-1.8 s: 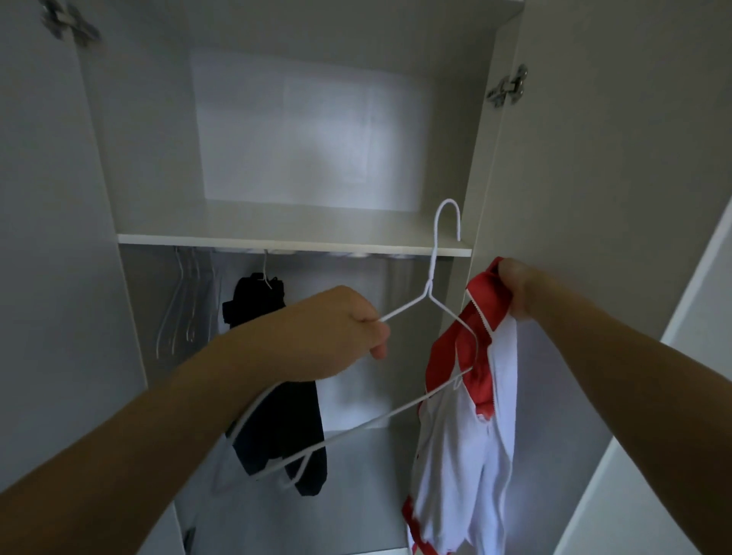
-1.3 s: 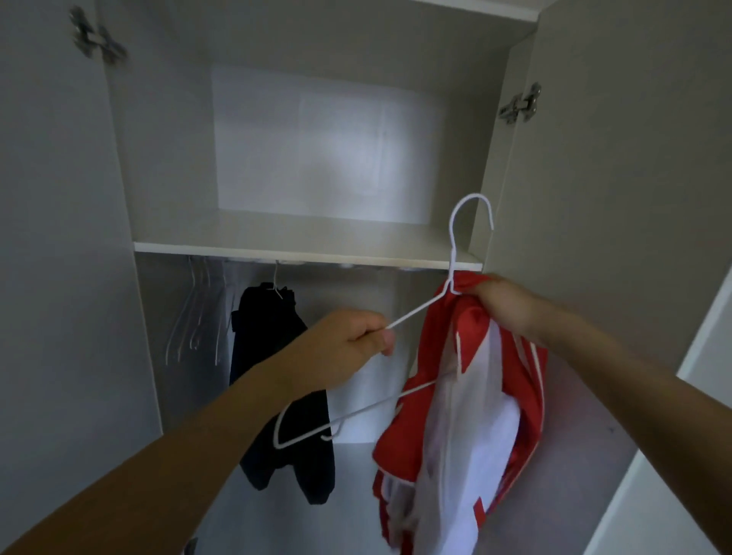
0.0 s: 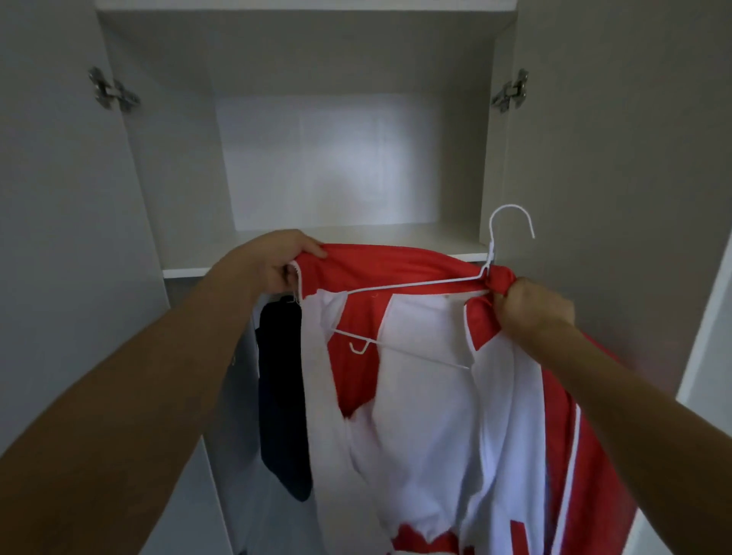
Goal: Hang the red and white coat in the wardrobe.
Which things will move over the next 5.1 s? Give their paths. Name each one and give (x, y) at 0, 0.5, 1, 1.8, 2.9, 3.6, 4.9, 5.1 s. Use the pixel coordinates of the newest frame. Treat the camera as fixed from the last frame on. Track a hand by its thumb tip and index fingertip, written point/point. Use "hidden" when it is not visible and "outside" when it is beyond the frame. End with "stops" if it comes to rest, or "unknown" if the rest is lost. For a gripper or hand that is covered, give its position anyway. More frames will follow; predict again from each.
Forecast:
red and white jacket: (429, 400) (394, 425) (391, 419) (421, 375) (431, 453) (462, 492) (452, 494) (458, 492)
white wire hanger: (485, 272) (403, 268) (417, 246) (481, 237) (533, 357) (547, 375) (501, 393) (507, 392)
left hand: (326, 260)/(331, 256) (385, 273)/(390, 258) (395, 241)/(401, 231) (441, 410)/(387, 383) (396, 366)/(404, 359) (430, 429)/(422, 429) (445, 396)/(452, 383) (455, 401)/(458, 389)
right hand: (497, 280)/(509, 295) (420, 281)/(423, 305) (402, 310)/(433, 303) (454, 270)/(446, 275) (508, 403)/(475, 379) (506, 405)/(498, 408) (440, 447)/(449, 427) (462, 436)/(462, 444)

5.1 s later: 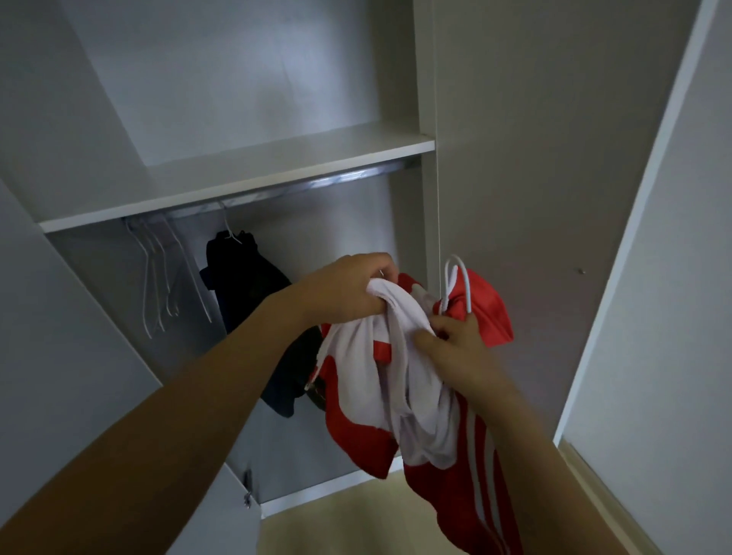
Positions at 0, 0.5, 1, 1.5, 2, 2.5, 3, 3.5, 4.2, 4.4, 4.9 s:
red and white jacket: (406, 389) (414, 402) (428, 393) (433, 398) (429, 402) (427, 407) (426, 415) (425, 410) (437, 399) (434, 402) (425, 422)
white wire hanger: (448, 284) (443, 289) (496, 272) (495, 286) (489, 304) (488, 309) (475, 315) (470, 318) (507, 278) (501, 288) (465, 303)
left hand: (396, 303)/(396, 290) (398, 305)/(396, 291) (373, 324)/(365, 312) (380, 347)/(383, 348) (412, 318)/(411, 315) (390, 331)/(392, 334) (394, 312)/(396, 312) (410, 307)/(410, 312) (400, 311)/(406, 322) (411, 294)/(418, 325) (408, 326)/(410, 339)
right hand: (406, 336)/(407, 344) (390, 346)/(397, 337) (454, 319)/(435, 315) (453, 331)/(438, 322) (448, 351)/(436, 339) (456, 364)/(437, 356) (447, 383)/(431, 374) (446, 389)/(445, 389) (465, 310)/(462, 335) (457, 316)/(456, 344) (414, 369)/(421, 321)

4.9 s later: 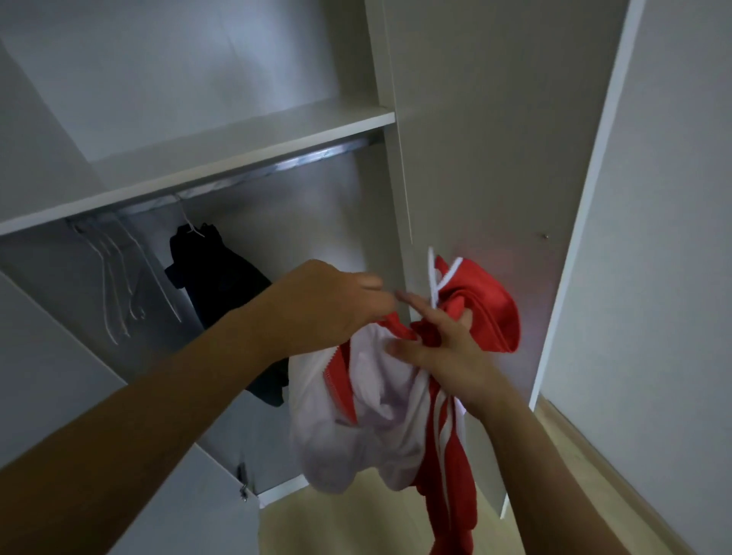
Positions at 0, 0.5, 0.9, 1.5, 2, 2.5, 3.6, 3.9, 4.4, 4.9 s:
red and white jacket: (400, 400) (392, 406) (395, 408) (398, 429) (401, 418) (406, 416) (411, 415) (409, 423) (419, 423) (424, 417)
white wire hanger: (432, 277) (418, 275) (423, 270) (400, 287) (396, 289) (395, 289) (400, 292) (419, 290) (417, 287) (417, 282)
left hand: (375, 306)/(380, 319) (335, 295)/(340, 292) (324, 305)/(327, 299) (351, 315)/(364, 298) (357, 315)/(366, 317) (356, 332)/(366, 335) (372, 330)/(370, 330) (366, 325)/(367, 317) (380, 335)/(382, 329) (395, 335)/(395, 331)
right hand: (387, 349)/(391, 299) (394, 325)/(387, 340) (399, 308)/(381, 323) (373, 347)/(375, 337) (386, 345)/(376, 356) (387, 339)/(374, 345) (388, 348)/(391, 358) (412, 350)/(406, 351) (403, 347)/(405, 371) (408, 342)/(408, 363)

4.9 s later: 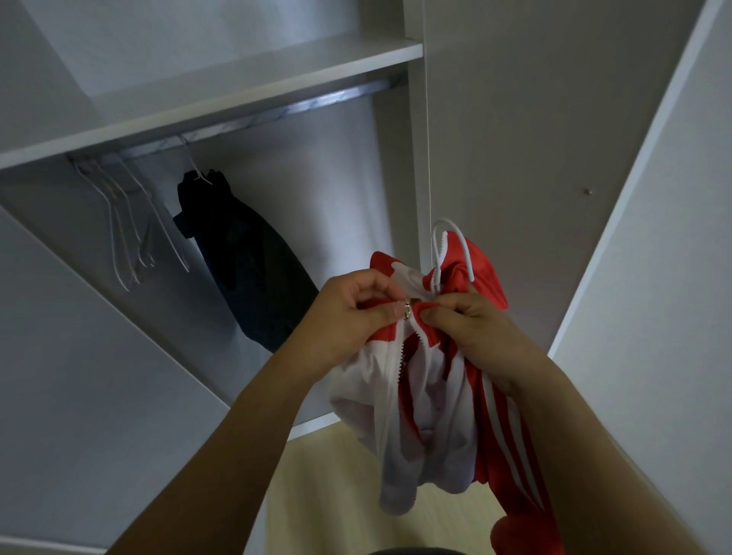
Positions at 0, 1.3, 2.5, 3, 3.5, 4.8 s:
red and white jacket: (432, 387) (452, 365) (417, 370) (427, 379) (452, 374) (433, 392)
white wire hanger: (436, 243) (456, 209) (442, 233) (448, 246) (541, 222) (451, 228)
left hand: (407, 300)/(407, 294) (439, 308)/(432, 315) (345, 267)/(349, 281) (365, 312)/(348, 280) (310, 340)/(314, 340) (421, 325)/(421, 324)
right hand: (420, 307)/(419, 330) (433, 265)/(419, 273) (407, 309)/(412, 330) (431, 301)/(429, 322) (496, 283)/(487, 288) (435, 277)/(433, 297)

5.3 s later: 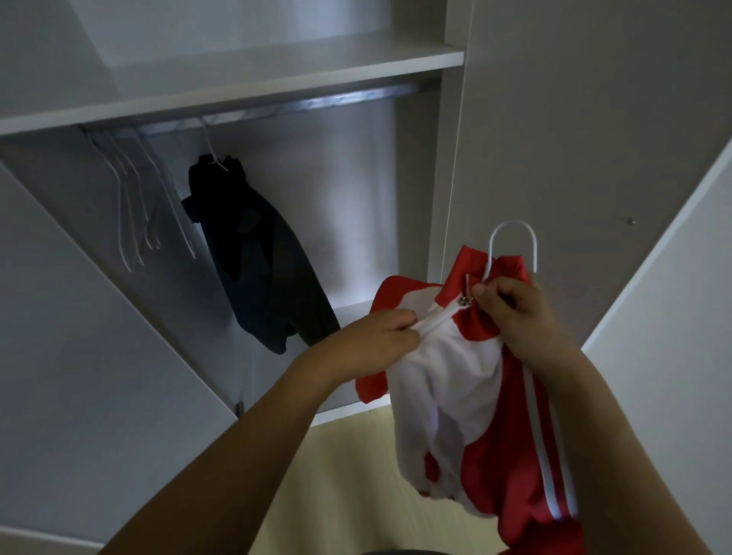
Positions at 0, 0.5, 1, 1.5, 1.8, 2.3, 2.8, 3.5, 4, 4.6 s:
red and white jacket: (469, 395) (451, 422) (457, 391) (466, 384) (463, 392) (463, 379) (465, 368) (457, 387) (458, 384) (413, 300)
white wire hanger: (492, 246) (473, 268) (495, 269) (500, 280) (490, 283) (480, 282) (484, 280) (495, 267) (464, 290) (456, 216)
left hand: (419, 331)/(422, 343) (429, 316)/(433, 318) (411, 309)/(418, 316) (408, 299)/(423, 298) (419, 298)/(432, 296) (416, 300)/(428, 301) (414, 298)/(418, 310) (418, 346)/(414, 356) (410, 347)/(404, 327) (376, 259)/(388, 257)
right hand: (474, 286)/(479, 313) (458, 301)/(467, 308) (468, 270)/(475, 314) (454, 307)/(458, 327) (431, 324)/(446, 317) (456, 305)/(452, 322) (461, 294)/(452, 311) (474, 278)/(462, 304) (448, 235)/(439, 270) (440, 143)/(432, 183)

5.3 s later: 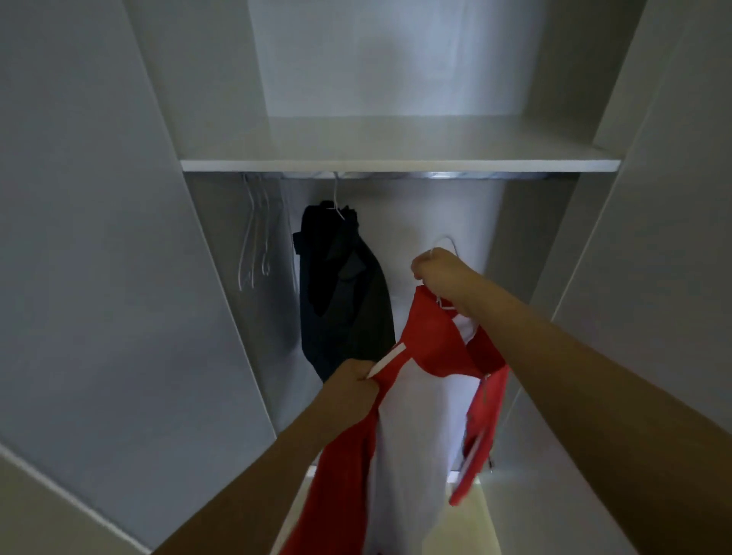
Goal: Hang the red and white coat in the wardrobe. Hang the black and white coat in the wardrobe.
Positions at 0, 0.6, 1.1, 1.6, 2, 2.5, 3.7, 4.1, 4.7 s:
red and white jacket: (406, 429) (425, 251) (397, 241) (391, 252) (376, 225) (376, 225) hidden hidden hidden
white wire hanger: (440, 298) (399, 206) (367, 186) (365, 193) (365, 193) hidden hidden hidden hidden
left hand: (369, 385)/(375, 402) (419, 273)/(428, 276) (385, 255)/(388, 255) (375, 247)/(371, 252) (423, 222)/(416, 213) (691, 265)/(691, 248) unknown
right hand: (420, 269)/(412, 275) (402, 209)/(391, 208) (366, 198)/(360, 196) (394, 212)/(392, 197) (485, 234)/(495, 213) outside unknown

